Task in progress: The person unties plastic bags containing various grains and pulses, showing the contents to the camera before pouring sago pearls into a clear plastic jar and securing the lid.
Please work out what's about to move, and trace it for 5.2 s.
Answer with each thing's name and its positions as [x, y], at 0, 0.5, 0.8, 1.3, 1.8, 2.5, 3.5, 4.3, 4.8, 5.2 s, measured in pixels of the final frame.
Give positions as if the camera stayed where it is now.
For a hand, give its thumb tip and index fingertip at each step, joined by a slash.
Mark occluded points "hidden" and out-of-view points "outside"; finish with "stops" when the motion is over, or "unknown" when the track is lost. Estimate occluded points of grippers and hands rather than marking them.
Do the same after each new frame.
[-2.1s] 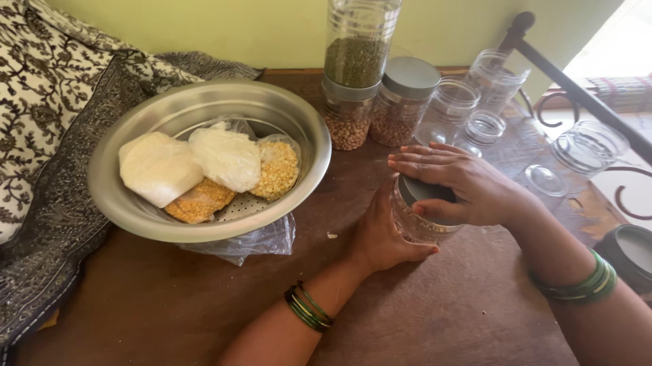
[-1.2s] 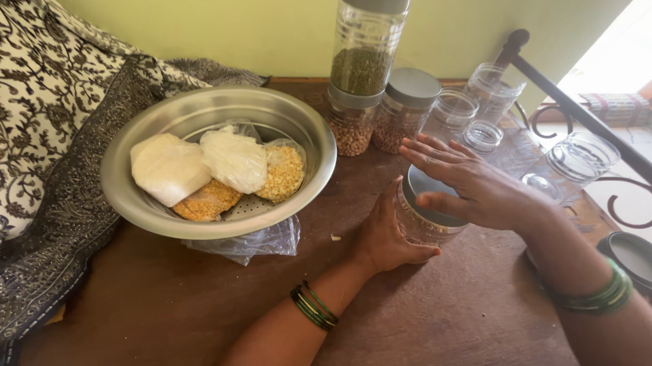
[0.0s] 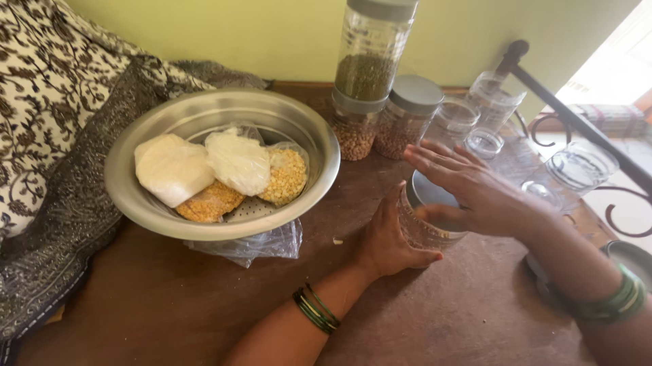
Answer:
clear jar of brown grains: [428, 224] [428, 223] [429, 227] [428, 225] [428, 224] [425, 225] [440, 231] [454, 65] [433, 59] [433, 59]
grey jar lid: [438, 196] [436, 193] [438, 192] [439, 198] [436, 193] [431, 197] [458, 198] [475, 10] [456, 2] [456, 2]
left hand: [441, 259]/[399, 180] [443, 256]/[400, 178] [442, 258]/[398, 180] [443, 258]/[399, 180] [444, 256]/[399, 177] [443, 256]/[400, 179] [438, 259]/[402, 183] [436, 112]/[408, 96] [448, 147]/[414, 113] [478, 329]/[478, 222]
right hand: [421, 214]/[410, 150] [415, 210]/[405, 157] [410, 200]/[416, 152] [426, 230]/[402, 171] [413, 211]/[408, 158] [422, 229]/[398, 167] [437, 257]/[468, 205] [432, 74]/[508, 28] [472, 86]/[490, 61] [430, 259]/[427, 254]

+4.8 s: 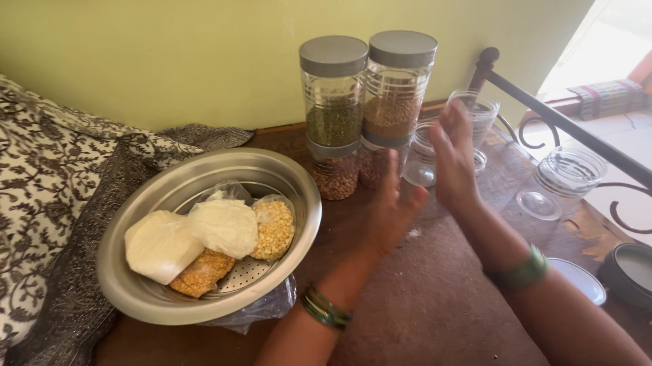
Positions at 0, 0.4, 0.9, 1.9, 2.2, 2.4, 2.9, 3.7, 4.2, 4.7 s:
large empty clear striped jar: [475, 120] [475, 120] [475, 120] [475, 120] [475, 120] [475, 120] [471, 123] [461, 209] stops
left hand: [421, 191]/[391, 155] outside/[459, 266] outside/[421, 308] [412, 354]/[437, 293] [399, 321]/[391, 265] [387, 308]/[363, 245] [386, 305]/[370, 249] [385, 301]/[368, 250] [381, 286]/[337, 232] [378, 279]/[356, 236]
right hand: [438, 127]/[453, 99] [423, 303]/[420, 297] [394, 355]/[388, 346] [386, 326]/[381, 308] [361, 317]/[352, 262] [387, 229]/[382, 206] [485, 128]/[488, 108] [491, 203]/[494, 202] [336, 230]/[335, 199] [227, 230]/[208, 188]

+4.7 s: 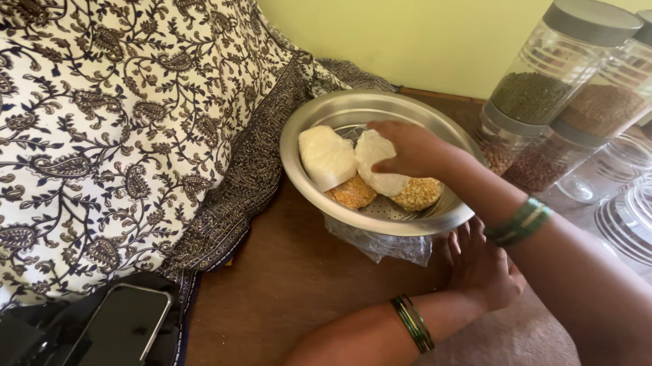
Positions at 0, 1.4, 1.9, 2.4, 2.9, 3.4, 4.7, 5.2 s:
plastic bag of white sago pearls: [378, 163] [528, 278] [513, 279] [516, 280] [514, 276] [514, 282] [470, 258] [489, 246]
left hand: [515, 270]/[500, 219] [531, 278]/[531, 270] [526, 285]/[523, 265] [520, 290]/[522, 274] [513, 277]/[513, 268] [518, 285]/[519, 271] [450, 272]/[450, 261] unknown
right hand: [375, 168]/[369, 123] [539, 294]/[537, 268] [535, 284]/[528, 273] [542, 294]/[531, 278] [538, 289]/[530, 273] [527, 275]/[518, 270] [525, 300]/[531, 299] [501, 268]/[496, 261]

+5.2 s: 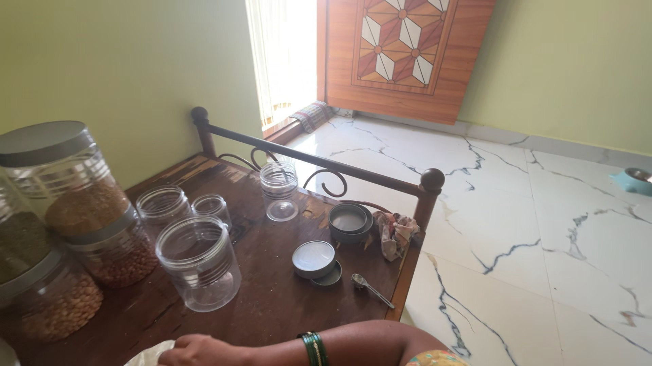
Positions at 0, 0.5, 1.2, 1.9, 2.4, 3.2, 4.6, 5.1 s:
plastic bag of white sago pearls: [151, 356] outside outside outside outside outside stops

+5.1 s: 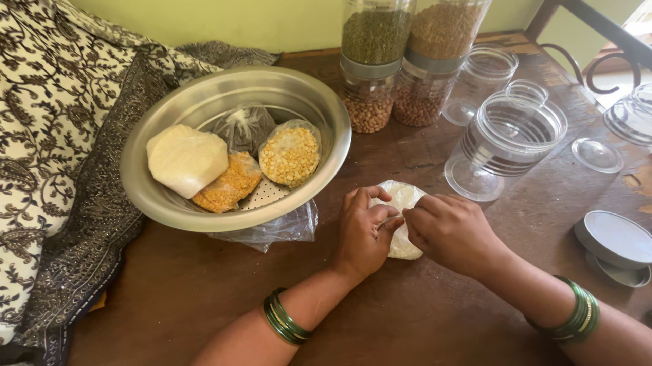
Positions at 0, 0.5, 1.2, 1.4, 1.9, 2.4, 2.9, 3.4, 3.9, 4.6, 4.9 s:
left hand: [401, 221]/[397, 216] [403, 222]/[400, 219] [404, 225]/[402, 218] [402, 220]/[400, 216] [400, 218]/[394, 215] [402, 222]/[399, 218] [404, 218]/[398, 212] [405, 220]/[402, 213] [400, 212]/[395, 207] [395, 207]/[392, 196] [404, 211]/[409, 189]
right hand: [413, 225]/[415, 220] [412, 222]/[418, 219] [415, 226]/[423, 226] [409, 219]/[418, 220] [414, 217]/[409, 212] [413, 225]/[420, 223] [412, 222]/[410, 219] [414, 221]/[421, 219] [427, 200]/[427, 199] [434, 196]/[429, 189] [420, 208]/[421, 201]

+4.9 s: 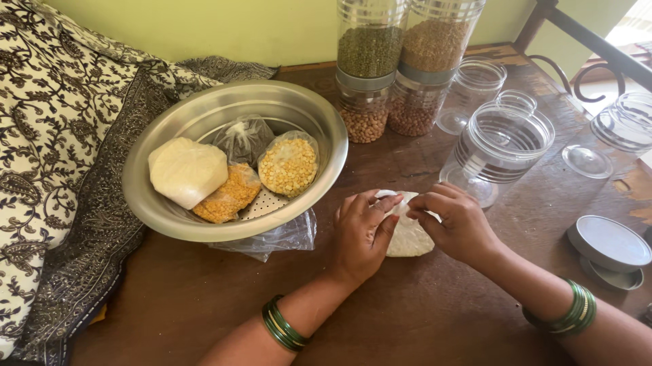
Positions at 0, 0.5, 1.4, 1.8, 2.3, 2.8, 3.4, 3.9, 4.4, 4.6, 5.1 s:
left hand: [399, 219]/[402, 197] [397, 223]/[394, 213] [391, 217]/[387, 214] [388, 214]/[388, 215] [397, 221]/[392, 210] [391, 220]/[391, 219] [396, 224]/[393, 219] [391, 217]/[392, 219] [397, 219]/[392, 210] [394, 221]/[389, 215] [396, 223]/[395, 220]
right hand: [415, 216]/[415, 209] [412, 218]/[405, 217] [402, 229]/[406, 222] [404, 223]/[407, 217] [415, 220]/[405, 219] [407, 222]/[406, 217] [403, 236]/[407, 229] [402, 227]/[406, 222] [405, 224]/[406, 219] stops

